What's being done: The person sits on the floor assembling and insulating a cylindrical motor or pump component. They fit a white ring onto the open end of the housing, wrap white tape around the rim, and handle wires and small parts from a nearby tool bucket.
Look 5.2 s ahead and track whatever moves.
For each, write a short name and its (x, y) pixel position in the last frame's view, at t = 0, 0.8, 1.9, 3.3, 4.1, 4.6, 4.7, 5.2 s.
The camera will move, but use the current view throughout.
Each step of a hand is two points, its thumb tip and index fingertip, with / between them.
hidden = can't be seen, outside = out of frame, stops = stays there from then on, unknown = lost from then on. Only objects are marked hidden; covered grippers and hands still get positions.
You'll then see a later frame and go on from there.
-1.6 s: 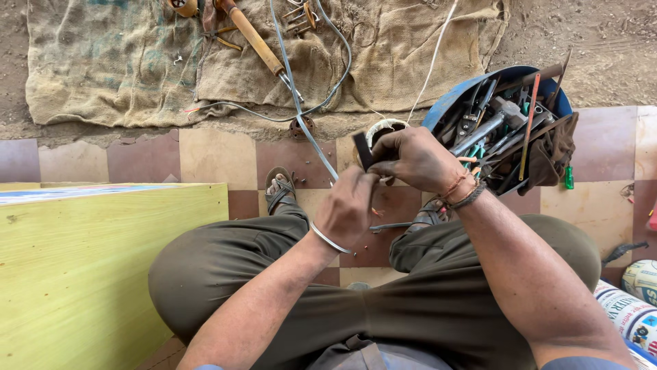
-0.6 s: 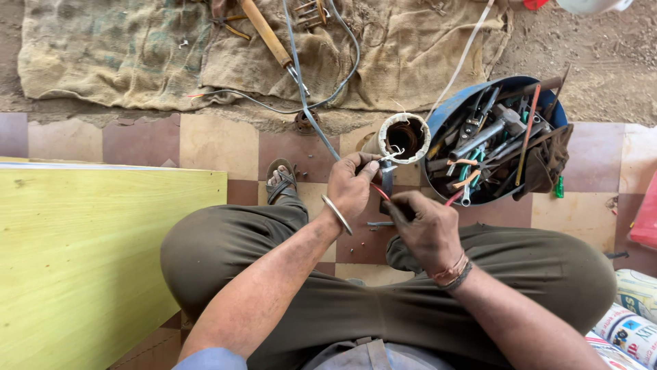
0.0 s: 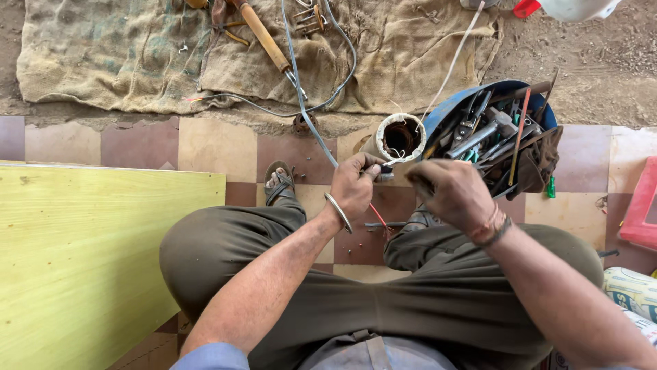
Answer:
black insulating tape strip: (385, 173) (395, 192) (390, 191) (369, 133) (365, 170) (379, 185) (384, 184) (354, 139)
grey cable with red wire ends: (317, 137) (314, 129) (314, 132) (317, 130) (307, 134) stops
left hand: (377, 166)/(383, 168) (382, 160)/(385, 163) (368, 171)/(372, 170) (371, 164)/(374, 145) (367, 165)/(370, 173) (364, 157)/(361, 162) (362, 158)/(360, 161) (355, 163)/(361, 152)
right hand: (409, 184)/(407, 174) (401, 175)/(391, 172) (391, 163)/(371, 135) (372, 143)/(368, 137) (388, 163)/(361, 168) (390, 174)/(378, 170) (386, 165)/(380, 163) (362, 143)/(357, 136)

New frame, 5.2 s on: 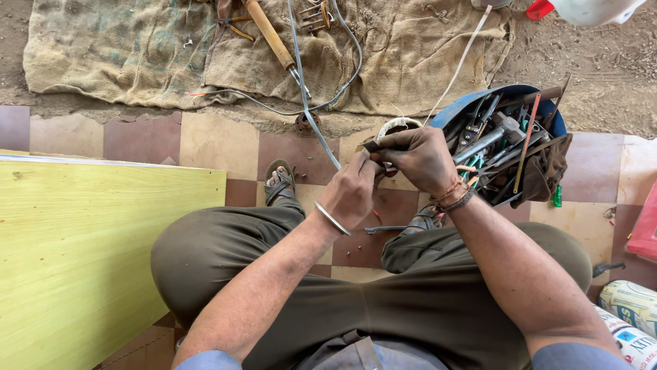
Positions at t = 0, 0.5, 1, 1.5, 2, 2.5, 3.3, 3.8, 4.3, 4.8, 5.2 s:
black insulating tape strip: (371, 147) (341, 147) (380, 197) (383, 193) (366, 137) (372, 144) (398, 198) (413, 145) (378, 133) (399, 185) (399, 190)
grey cable with red wire ends: (319, 136) (313, 137) (315, 131) (316, 130) (320, 130) (324, 132) (318, 132) (325, 129) (331, 128) (323, 128) (325, 129)
left hand: (369, 173)/(376, 161) (358, 175)/(361, 166) (374, 176)/(381, 179) (381, 163)/(382, 169) (379, 169)/(376, 155) (373, 174)/(377, 157) (379, 167)/(381, 174) (383, 167)/(385, 165) (377, 172)/(386, 148) (383, 167)/(387, 169) (388, 163)/(391, 170)
right hand: (378, 152)/(373, 144) (364, 151)/(361, 149) (391, 172)/(365, 171) (398, 176)/(390, 171) (381, 145)/(378, 136) (382, 146)/(375, 142) (402, 178)/(390, 173) (398, 151)/(394, 142) (387, 149)/(382, 142) (403, 167)/(381, 147) (406, 172)/(394, 168)

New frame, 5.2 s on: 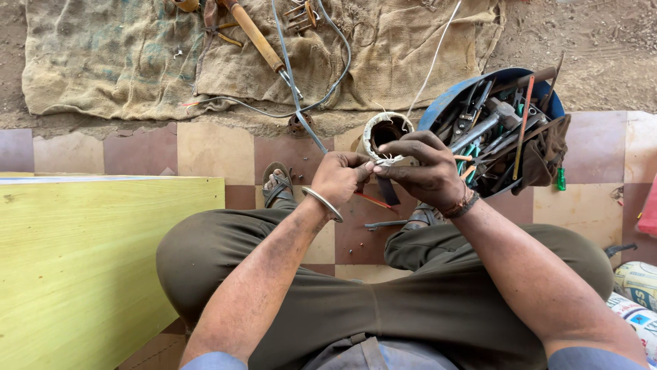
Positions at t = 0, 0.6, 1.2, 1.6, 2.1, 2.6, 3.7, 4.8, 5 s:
black insulating tape strip: (387, 189) (393, 145) (351, 129) (375, 161) (391, 190) (416, 144) (371, 155) (408, 151) (393, 126)
grey cable with red wire ends: (310, 133) (309, 131) (313, 132) (311, 129) (312, 131) (315, 129) (311, 132) (320, 127) (323, 125)
left hand: (375, 163)/(379, 170) (371, 165)/(374, 158) (364, 166)/(367, 145) (370, 159)/(369, 157) (375, 159)/(374, 166) (380, 156)/(379, 154) (363, 163)/(365, 157) (383, 158)/(386, 154) (385, 161)/(385, 153)
right hand: (391, 171)/(377, 168) (383, 148)/(380, 139) (370, 147)/(369, 141) (391, 163)/(377, 144) (392, 177)/(383, 165) (395, 147)/(398, 137) (382, 164)/(370, 141) (404, 151)/(402, 138) (390, 138)/(392, 129)

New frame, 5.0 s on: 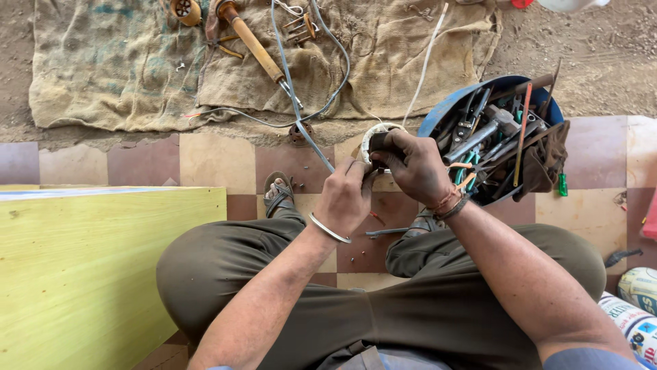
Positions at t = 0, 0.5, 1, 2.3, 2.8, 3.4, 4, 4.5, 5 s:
black insulating tape strip: (378, 143) (365, 137) (348, 147) (380, 164) (399, 169) (407, 160) (397, 183) (393, 178) (375, 145)
left hand: (371, 177)/(371, 169) (365, 175)/(369, 152) (360, 178)/(363, 162) (369, 171)/(375, 164) (390, 174)/(390, 165) (391, 168)/(387, 158) (381, 170)/(383, 159) (380, 171)/(380, 162) (367, 172)/(367, 152)
right hand: (376, 155)/(377, 146) (370, 152)/(367, 144) (374, 168)/(374, 159) (392, 168)/(389, 160) (401, 174)/(410, 169) (411, 162)/(401, 150) (397, 167)/(391, 159) (396, 160)/(385, 155) (378, 148)/(372, 142)

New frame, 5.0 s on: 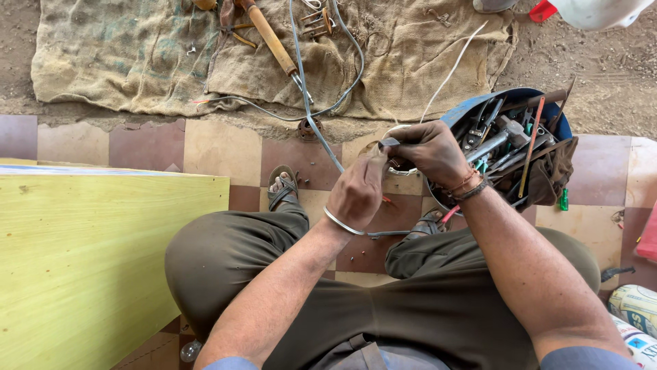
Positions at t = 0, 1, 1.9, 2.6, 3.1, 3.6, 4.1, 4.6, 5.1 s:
black insulating tape strip: (388, 144) (377, 163) (378, 194) (390, 205) (403, 182) (398, 143) (388, 143) (385, 158) (381, 165)
left hand: (379, 170)/(381, 149) (371, 181)/(377, 162) (375, 175)/(373, 185) (387, 168)/(384, 177) (387, 167)/(388, 168) (387, 164)/(388, 160) (390, 174)/(389, 164) (385, 176)/(380, 172) (376, 183)/(368, 180)
right hand: (389, 147)/(384, 140) (386, 178)/(390, 172) (385, 181)/(387, 172) (398, 193)/(387, 181) (400, 175)/(396, 165) (396, 158)/(398, 156) (396, 160)/(397, 152) (391, 184)/(387, 167) (390, 185)/(386, 177)

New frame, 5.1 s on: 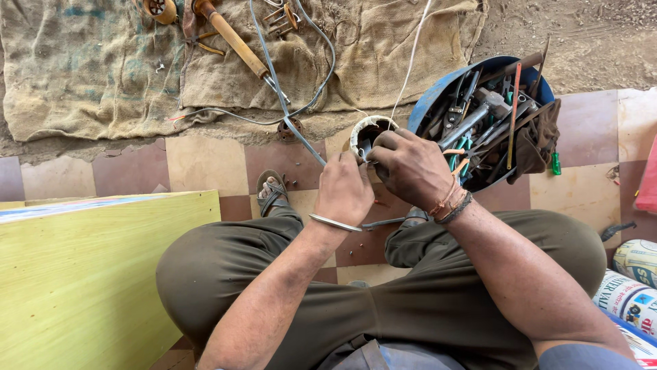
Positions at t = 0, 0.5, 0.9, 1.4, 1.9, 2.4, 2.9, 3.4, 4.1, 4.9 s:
black insulating tape strip: (365, 148) (361, 154) (364, 172) (374, 185) (394, 187) (393, 184) (375, 130) (361, 136) (371, 184) (382, 162)
left hand: (364, 168)/(355, 165) (358, 167)/(350, 165) (361, 170)/(354, 177) (363, 175)/(357, 179) (374, 161)/(371, 169) (370, 156)/(369, 153) (361, 169)/(361, 156) (353, 171)/(358, 147) (360, 165)/(359, 169) (364, 156)/(371, 163)
right hand: (378, 167)/(373, 160) (376, 169)/(370, 161) (372, 169)/(365, 164) (373, 166)/(369, 159) (393, 175)/(377, 162) (387, 174)/(378, 159) (366, 144)/(366, 133) (359, 149)/(355, 143) (365, 169)/(353, 152) (382, 155)/(370, 146)

